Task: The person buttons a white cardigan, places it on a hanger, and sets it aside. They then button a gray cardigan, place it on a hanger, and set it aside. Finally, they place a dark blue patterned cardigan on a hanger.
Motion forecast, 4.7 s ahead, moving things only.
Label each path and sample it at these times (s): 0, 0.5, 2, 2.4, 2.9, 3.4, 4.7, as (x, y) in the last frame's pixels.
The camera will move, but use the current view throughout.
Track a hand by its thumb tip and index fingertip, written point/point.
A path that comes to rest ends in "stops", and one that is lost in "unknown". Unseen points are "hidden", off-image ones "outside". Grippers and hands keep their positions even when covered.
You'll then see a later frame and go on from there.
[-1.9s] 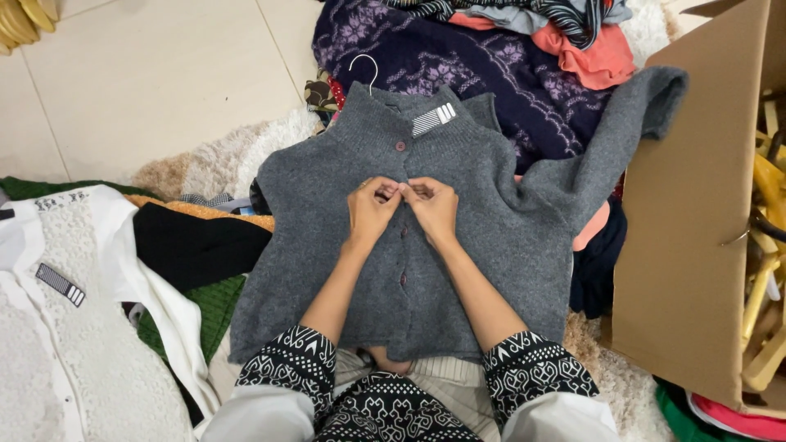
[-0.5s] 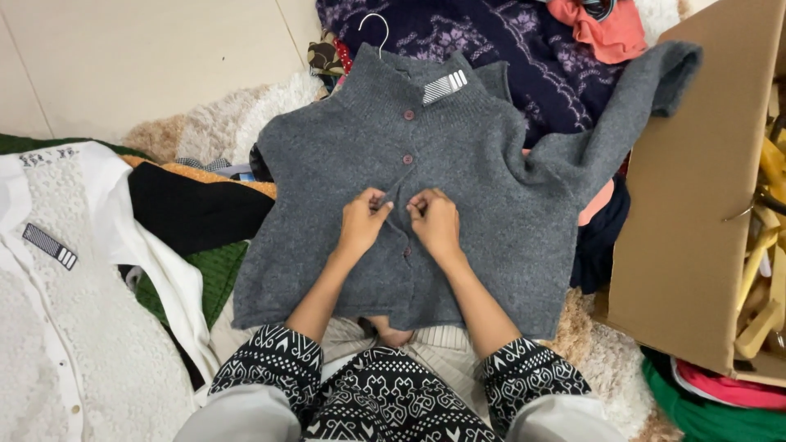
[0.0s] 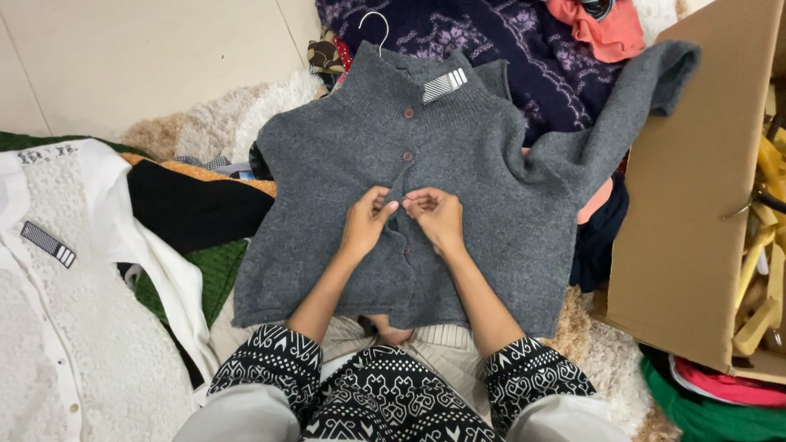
left hand: (397, 204)/(390, 193) (395, 211)/(397, 197) (409, 235)/(394, 205) (374, 241)/(378, 227) (389, 242)/(383, 238) (384, 241)/(387, 237) (406, 277)/(389, 247)
right hand: (407, 205)/(408, 197) (407, 205)/(409, 198) (426, 227)/(426, 212) (406, 252)/(408, 247) (395, 247)/(396, 240) (394, 244)/(398, 236) (420, 273)/(421, 259)

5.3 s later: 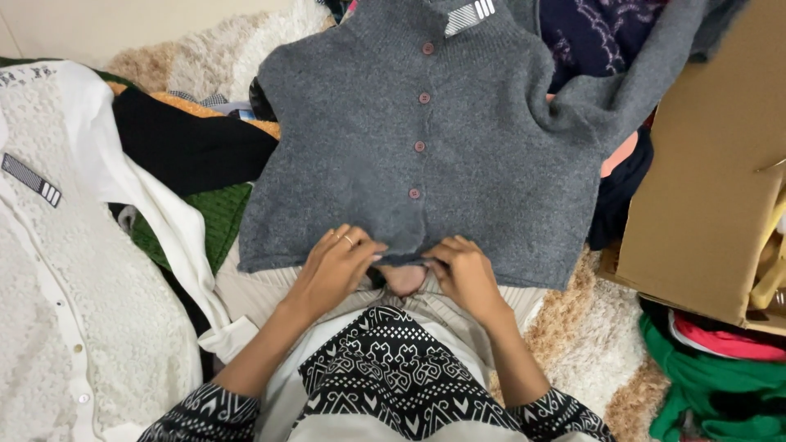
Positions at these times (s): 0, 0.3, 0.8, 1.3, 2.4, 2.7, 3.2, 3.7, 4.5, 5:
left hand: (375, 257)/(374, 255) (387, 267)/(374, 260) (395, 246)/(390, 238) (399, 243)/(396, 235) (403, 247)/(401, 233) (406, 249)/(403, 233) (328, 163)/(319, 151) (305, 56)/(293, 50) (268, 47)/(264, 49) (291, 56)/(279, 43)
right hand: (427, 264)/(425, 264) (422, 270)/(425, 268) (418, 247)/(416, 241) (406, 248)/(407, 237) (410, 238)/(418, 230) (413, 238)/(427, 228) (507, 178)/(516, 172) (472, 87)/(474, 75) outside outside

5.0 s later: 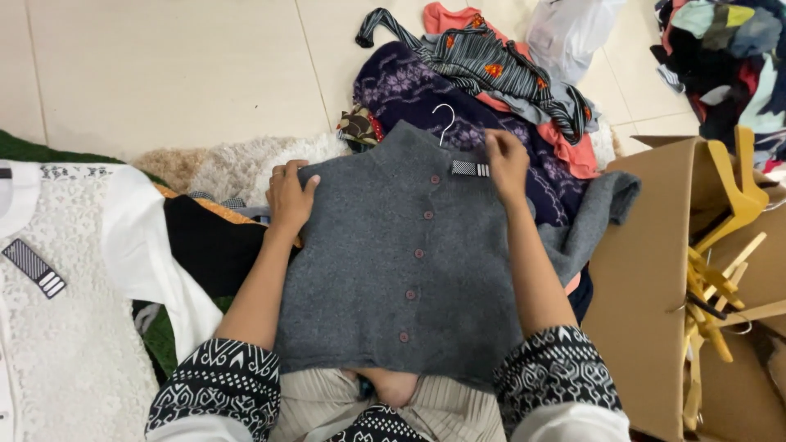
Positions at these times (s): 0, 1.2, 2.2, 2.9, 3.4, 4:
gray buttoned cardigan: (405, 252) (428, 257) (420, 258) stops
left hand: (315, 177)/(306, 165) (402, 168)/(385, 148) (437, 196)/(427, 185) (380, 173)/(354, 164) (370, 169)/(350, 160) (337, 162)/(334, 166)
right hand: (485, 134)/(482, 130) (528, 203)/(541, 193) (522, 196)/(520, 198) (509, 205)/(512, 204) (515, 203)/(521, 198) (505, 203)/(525, 197)

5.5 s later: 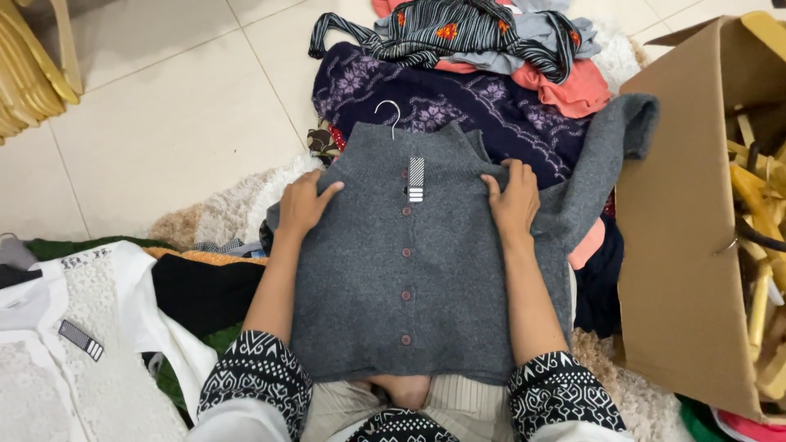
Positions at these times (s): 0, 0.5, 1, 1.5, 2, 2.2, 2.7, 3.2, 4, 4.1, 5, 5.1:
gray buttoned cardigan: (407, 254) (409, 272) (409, 304) (405, 303) (406, 286) (398, 268) (381, 257) (369, 268) (397, 211) (394, 207) (80, 403) outside
black hanger with metal hook: (394, 129) (406, 126) (413, 193) (421, 171) (377, 145) (345, 134) (305, 101) (345, 140) (450, 42) (450, 39) (56, 133) outside
left hand: (342, 183)/(325, 174) (335, 200)/(316, 190) (321, 222)/(304, 214) (289, 191)/(283, 195) (309, 187)/(293, 172) (282, 181)/(265, 171) (243, 167)/(219, 188) (264, 191)/(235, 184) (329, 276)/(325, 242) (317, 277)/(315, 246) outside outside
right hand: (485, 177)/(506, 166) (448, 166)/(451, 153) (400, 210)/(402, 199) (428, 174)/(443, 172) (499, 211)/(505, 173) (544, 226)/(549, 211) (563, 243)/(564, 230) (470, 176)/(475, 125) (523, 120)/(528, 120) (521, 118)/(526, 116) (201, 173)/(214, 170) (140, 199)/(156, 193)

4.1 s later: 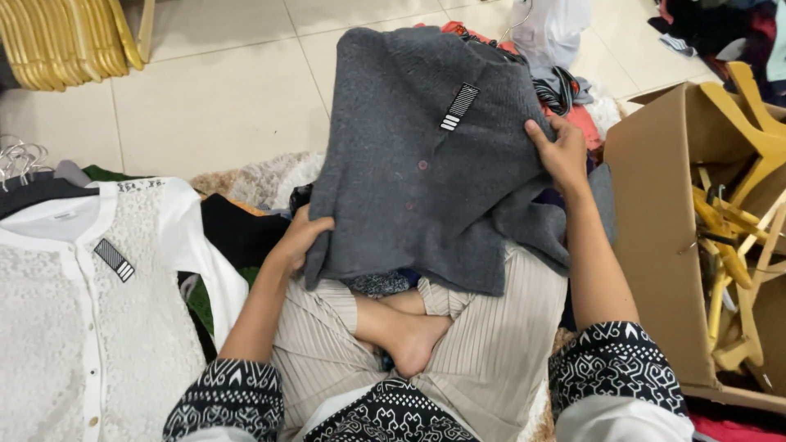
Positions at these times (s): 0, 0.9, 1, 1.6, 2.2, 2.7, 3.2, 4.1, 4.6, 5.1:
gray buttoned cardigan: (424, 166) (122, 266) (52, 302) (89, 319) (59, 322) (48, 348) (48, 320) (225, 219) stops
black hanger with metal hook: (484, 47) (166, 55) (103, 74) (34, 190) (31, 188) (31, 188) (31, 188) hidden hidden hidden
dark blue patterned cardigan: (469, 125) (469, 125) (469, 125) (469, 125) (469, 125) (469, 125) (469, 125) (469, 125) (470, 144) (466, 145)
left hand: (342, 225)/(342, 203) outside outside outside outside outside (272, 257)/(233, 225) (340, 222)/(353, 213) (427, 153)/(403, 150) (433, 138)/(412, 139)
right hand: (528, 121)/(532, 122) (272, 110)/(280, 113) (217, 122)/(228, 122) (120, 188)/(124, 180) (217, 415)/(165, 375) (226, 396)/(185, 408) (281, 302)/(273, 298) (394, 227)/(394, 221) (538, 201)/(576, 207) (536, 196)/(558, 210)

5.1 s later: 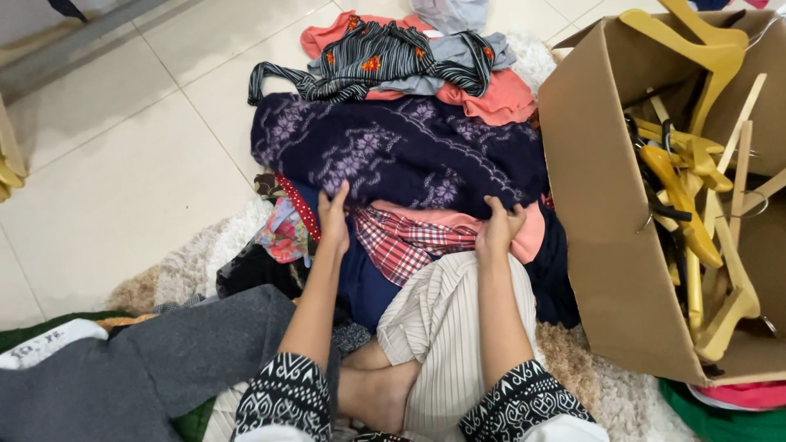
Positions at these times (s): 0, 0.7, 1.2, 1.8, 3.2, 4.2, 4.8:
dark blue patterned cardigan: (399, 153) (373, 249) (334, 302) (323, 311) (338, 286) (373, 325) (392, 316)
striped garment with orange flowers: (375, 61) (375, 61) (375, 61) (340, 122) (427, 101) stops
left hand: (349, 175)/(332, 176) (255, 295)/(256, 288) (210, 348)/(208, 330) (209, 361)/(209, 347) (235, 350)/(232, 339) (169, 343)/(172, 361) (220, 273)/(218, 272)
right hand: (486, 193)/(515, 198) (466, 365)/(462, 333) (410, 433)/(413, 432) (368, 159)/(351, 150) (425, 268)/(464, 237) (488, 274)/(506, 261) (418, 180)/(425, 156)

